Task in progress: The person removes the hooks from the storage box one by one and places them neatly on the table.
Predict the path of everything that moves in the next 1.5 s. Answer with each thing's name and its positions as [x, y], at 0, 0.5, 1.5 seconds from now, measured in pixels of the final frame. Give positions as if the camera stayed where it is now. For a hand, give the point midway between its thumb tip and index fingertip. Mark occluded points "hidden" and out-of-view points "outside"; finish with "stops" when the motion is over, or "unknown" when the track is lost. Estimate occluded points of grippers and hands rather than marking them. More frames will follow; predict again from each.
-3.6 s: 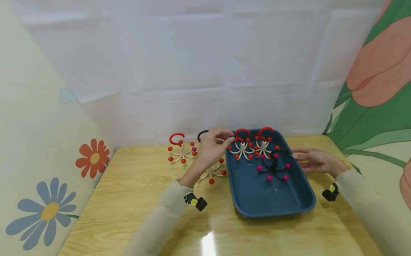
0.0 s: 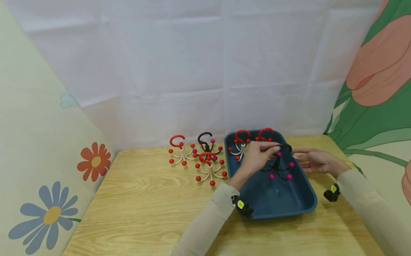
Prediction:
black claw hook with pink balls: [277, 165] [277, 163] [250, 142]
left hand: [265, 146] [265, 142] [233, 119]

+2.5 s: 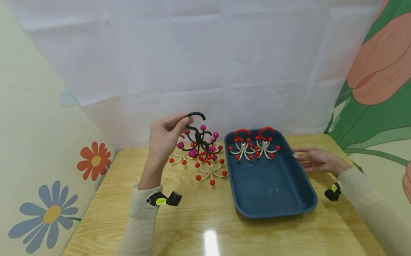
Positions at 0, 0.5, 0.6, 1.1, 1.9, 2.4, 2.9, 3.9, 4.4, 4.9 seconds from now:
black claw hook with pink balls: [198, 139] [180, 149] [178, 151] [178, 160] [183, 167] stops
left hand: [178, 117] [159, 130] [157, 132] [158, 142] [166, 150] [166, 152] [166, 154] [164, 159] [162, 159] [163, 146]

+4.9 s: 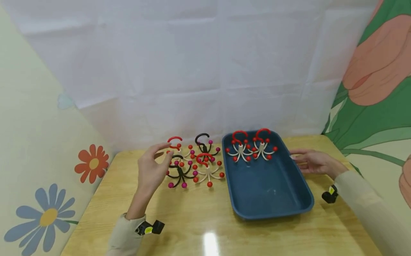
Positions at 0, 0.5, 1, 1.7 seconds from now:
left hand: [160, 148] [191, 135] [211, 129] [221, 128]

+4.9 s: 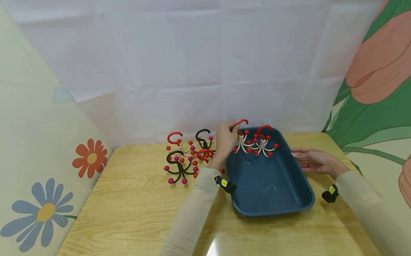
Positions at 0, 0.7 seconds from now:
left hand: [226, 123] [221, 115]

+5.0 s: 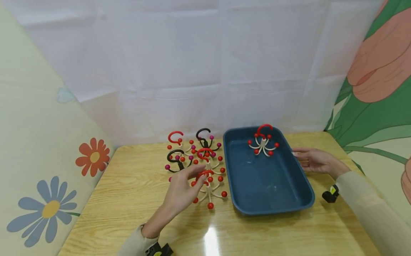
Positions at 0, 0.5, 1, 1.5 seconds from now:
left hand: [194, 170] [197, 159] [211, 147] [231, 130]

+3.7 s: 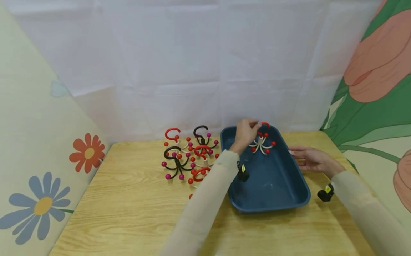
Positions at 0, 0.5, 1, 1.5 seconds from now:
red and cream claw hook: [261, 142] [261, 141] [262, 139] [265, 131]
left hand: [246, 122] [249, 124] [249, 122] [252, 113]

